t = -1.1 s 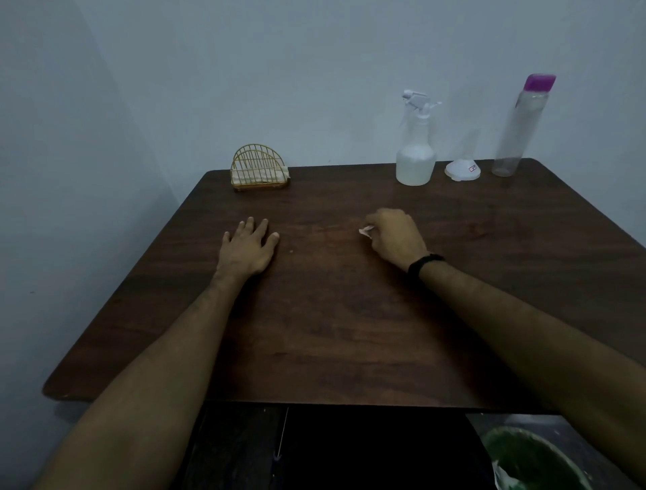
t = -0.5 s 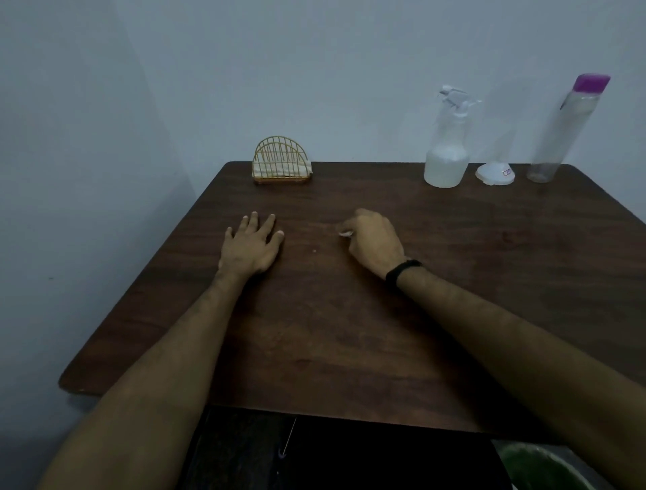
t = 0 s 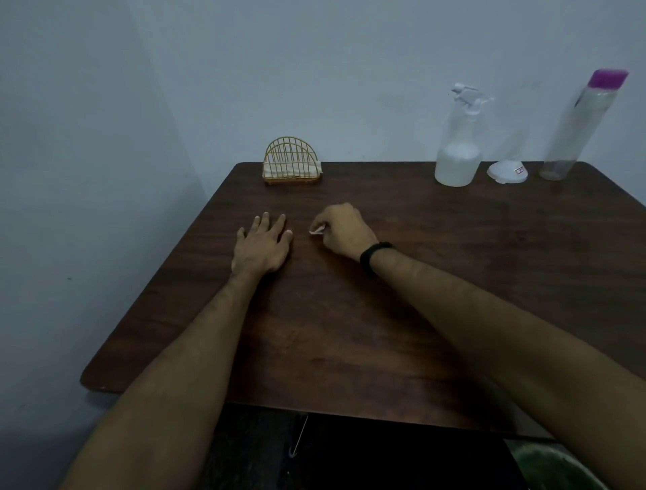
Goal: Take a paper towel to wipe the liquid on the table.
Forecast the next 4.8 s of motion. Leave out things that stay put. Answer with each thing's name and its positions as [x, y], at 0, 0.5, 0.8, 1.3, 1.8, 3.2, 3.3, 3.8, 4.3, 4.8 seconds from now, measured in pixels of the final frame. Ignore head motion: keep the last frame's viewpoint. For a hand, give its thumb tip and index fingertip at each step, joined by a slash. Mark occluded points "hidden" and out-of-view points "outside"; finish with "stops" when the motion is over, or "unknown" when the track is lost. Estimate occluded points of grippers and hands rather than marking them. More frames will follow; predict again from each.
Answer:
crumpled white paper towel: [318, 230] [385, 216] [394, 246] [476, 249] [507, 266] [484, 261] [483, 278] outside outside hidden
left hand: [289, 230]/[280, 213] [293, 231]/[279, 215] [304, 235]/[280, 219] [368, 239]/[340, 220] [386, 242]/[359, 221] [392, 248]/[370, 227] [408, 254]/[383, 232] outside outside outside
right hand: [325, 232]/[312, 230] [383, 219]/[379, 215] [395, 246]/[386, 246] [477, 252]/[470, 249] [514, 268]/[501, 266] [484, 266]/[479, 261] [485, 281]/[482, 273] outside outside outside

